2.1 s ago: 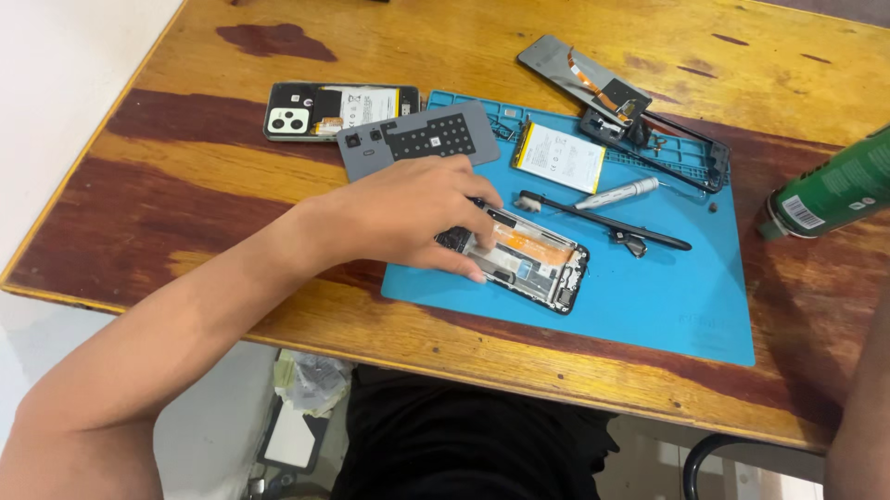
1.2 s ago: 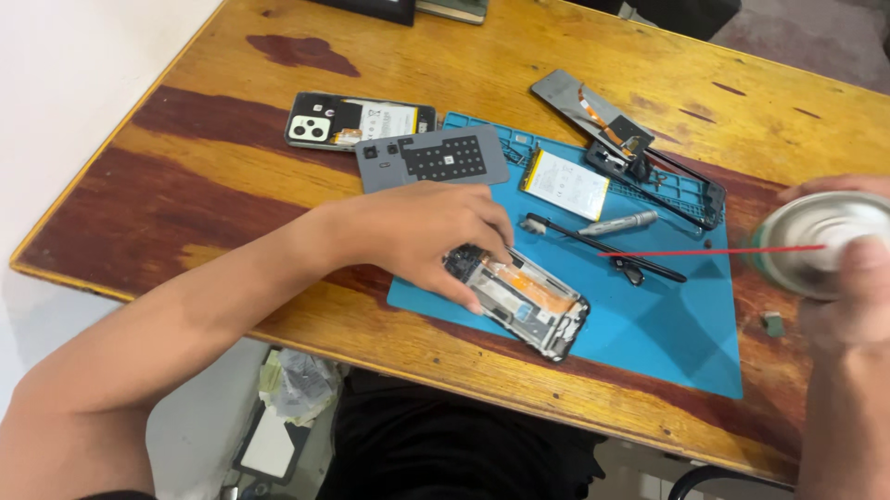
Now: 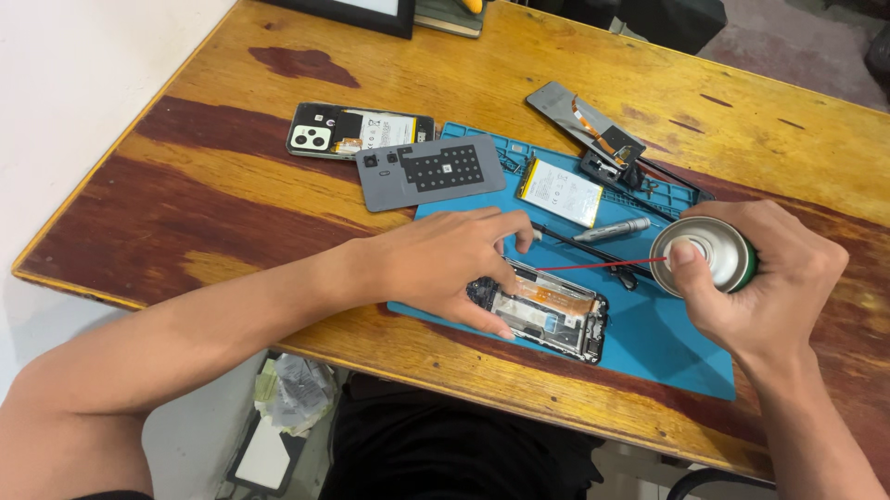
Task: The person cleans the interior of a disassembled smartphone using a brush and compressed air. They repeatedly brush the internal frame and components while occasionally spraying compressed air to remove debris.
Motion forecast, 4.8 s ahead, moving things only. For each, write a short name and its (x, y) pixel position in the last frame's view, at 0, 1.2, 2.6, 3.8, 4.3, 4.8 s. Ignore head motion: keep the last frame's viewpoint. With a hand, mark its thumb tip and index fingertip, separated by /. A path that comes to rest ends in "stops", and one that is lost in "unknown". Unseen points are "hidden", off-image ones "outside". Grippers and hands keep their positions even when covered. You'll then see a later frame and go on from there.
green spray can with red straw: (704, 258) (792, 230) (850, 250) stops
black cleaning brush: (595, 251) (595, 251) (595, 251) (570, 278) (578, 277) (580, 273)
right hand: (675, 232)/(695, 228) (784, 201)/(777, 203) (835, 206)/(844, 186) (593, 293)/(600, 293) (600, 294)/(617, 298) (610, 285)/(629, 295)

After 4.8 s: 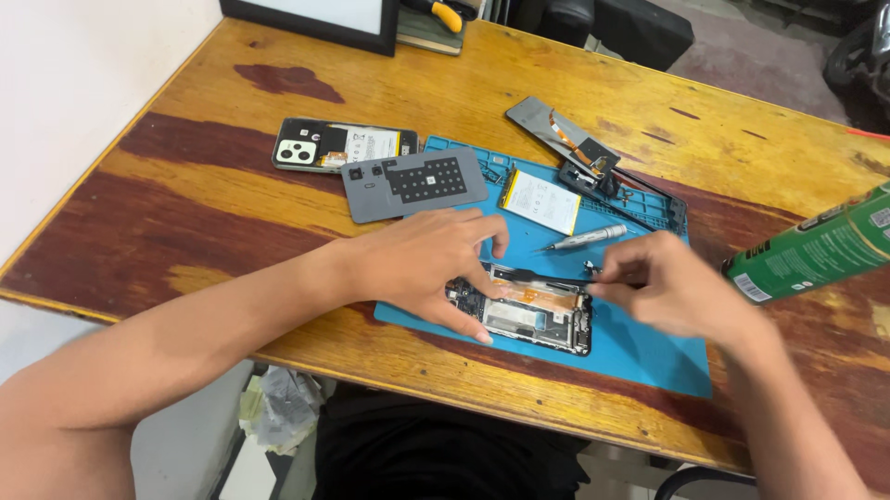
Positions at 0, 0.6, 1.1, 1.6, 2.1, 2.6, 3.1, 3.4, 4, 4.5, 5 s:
black cleaning brush: (567, 281) (592, 280) (565, 278) (585, 279) (564, 279) (587, 284) (561, 279) (570, 279) (562, 278) (572, 273) (565, 273)
right hand: (596, 291)/(614, 300) (591, 294)/(606, 300) (600, 291)/(611, 293) (590, 292)/(603, 297) (593, 292)/(610, 297) (587, 296)/(596, 300) (586, 294)/(597, 291) (589, 294)/(603, 297) (580, 291)/(592, 297) (580, 292)/(591, 300) (573, 290)/(587, 297)

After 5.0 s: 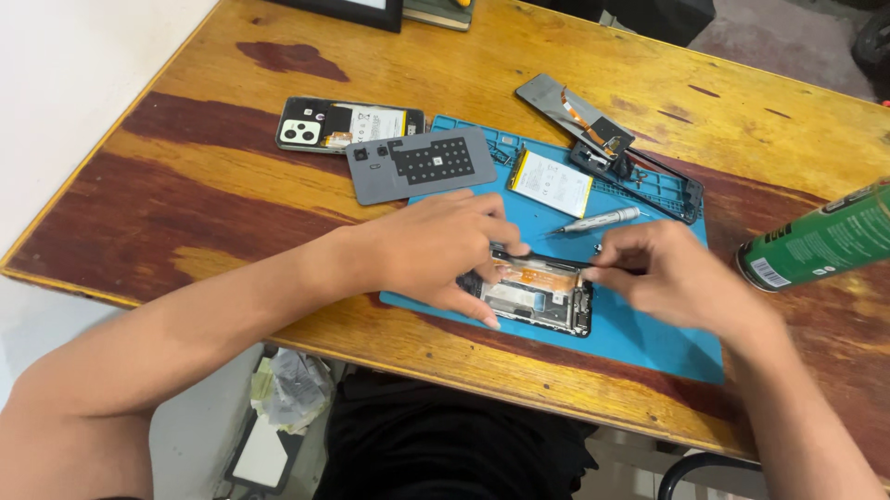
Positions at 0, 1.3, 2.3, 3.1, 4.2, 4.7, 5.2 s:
left hand: (487, 335)/(495, 287) (480, 335)/(482, 286) (489, 335)/(484, 286) (494, 335)/(493, 285) (496, 342)/(479, 288) (491, 342)/(476, 287) (466, 355)/(489, 285)
right hand: (585, 280)/(600, 287) (574, 282)/(587, 284) (581, 279)/(580, 271) (589, 280)/(581, 276) (583, 278)/(589, 278) (585, 277)/(596, 278) (589, 279)/(600, 278)

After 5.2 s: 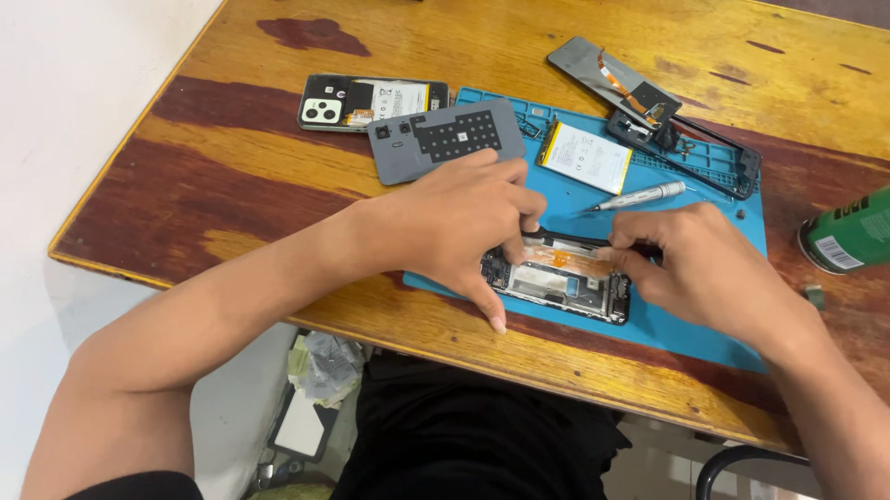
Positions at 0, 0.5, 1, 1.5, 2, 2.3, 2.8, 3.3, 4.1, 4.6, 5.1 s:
black cleaning brush: (595, 242) (611, 241) (613, 238) (601, 240) (601, 239) (603, 240) (613, 235) (640, 238) (631, 239) (589, 235) (601, 233)
left hand: (486, 336)/(510, 263) (493, 341)/(503, 268) (499, 345)/(501, 263) (499, 342)/(496, 262) (494, 340)/(499, 265) (497, 340)/(497, 266) (497, 330)/(499, 262) (503, 306)/(508, 264) (502, 307)/(502, 267) (506, 305)/(507, 265) (511, 299)/(505, 261)
right hand: (618, 253)/(631, 251) (620, 259)/(634, 255) (622, 256)/(636, 247) (618, 257)/(627, 241) (638, 260)/(638, 242) (623, 253)/(621, 236) (633, 254)/(634, 239) (639, 253)/(647, 242) (626, 260)/(644, 252) (618, 252)/(626, 241) (627, 253)/(637, 245)

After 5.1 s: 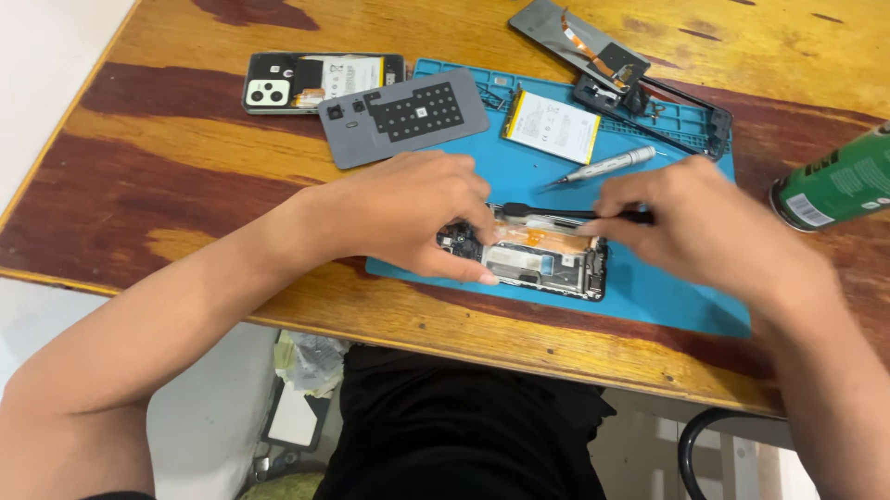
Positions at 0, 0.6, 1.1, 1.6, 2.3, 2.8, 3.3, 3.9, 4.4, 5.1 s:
opened phone frame with orange flex cable: (527, 253) (522, 250) (525, 253) (522, 249) (525, 254) (521, 254) (516, 253) (514, 251) (507, 249) (495, 256)
black cleaning brush: (577, 214) (581, 215) (570, 216) (606, 215) (563, 214) (565, 217) (569, 213) (589, 215) (560, 212) (548, 208)
left hand: (484, 287)/(478, 248) (484, 287)/(476, 246) (486, 288)/(478, 247) (479, 288)/(469, 247) (487, 306)/(473, 253) (478, 306)/(471, 249) (480, 302)/(470, 247) (469, 283)/(466, 244) (463, 289)/(455, 225) (457, 289)/(504, 189)
right hand: (604, 234)/(614, 224) (593, 218)/(638, 224) (584, 218)/(624, 219) (591, 223)/(642, 228) (568, 226)/(607, 230) (569, 226)/(611, 235) (574, 219)/(619, 224) (585, 219)/(636, 227) (565, 220)/(610, 224) (557, 215)/(611, 220)

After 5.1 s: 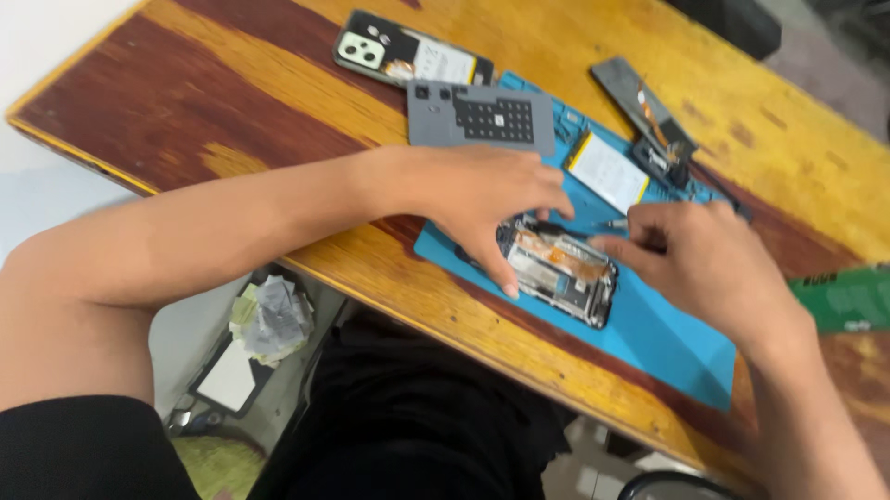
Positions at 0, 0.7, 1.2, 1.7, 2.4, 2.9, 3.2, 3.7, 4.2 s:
opened phone frame with orange flex cable: (542, 271) (544, 267) (542, 266) (541, 265) (534, 261) (534, 260) (536, 261) (559, 272) (560, 272)
black cleaning brush: (598, 239) (601, 238) (585, 241) (594, 244) (578, 234) (593, 235) (581, 232) (601, 246) (637, 246)
left hand: (500, 293)/(565, 211) (516, 298)/(577, 206) (511, 296)/(568, 212) (510, 297)/(557, 223) (514, 296)/(570, 213) (512, 294)/(565, 218) (519, 292)/(605, 162) (547, 305)/(615, 143) (539, 307)/(612, 162)
right hand: (606, 247)/(655, 264) (599, 246)/(633, 253) (593, 249)/(626, 259) (598, 249)/(641, 259) (581, 246)/(624, 257) (590, 246)/(644, 257) (595, 247)/(636, 253) (600, 259)/(654, 271) (623, 257)/(677, 266)

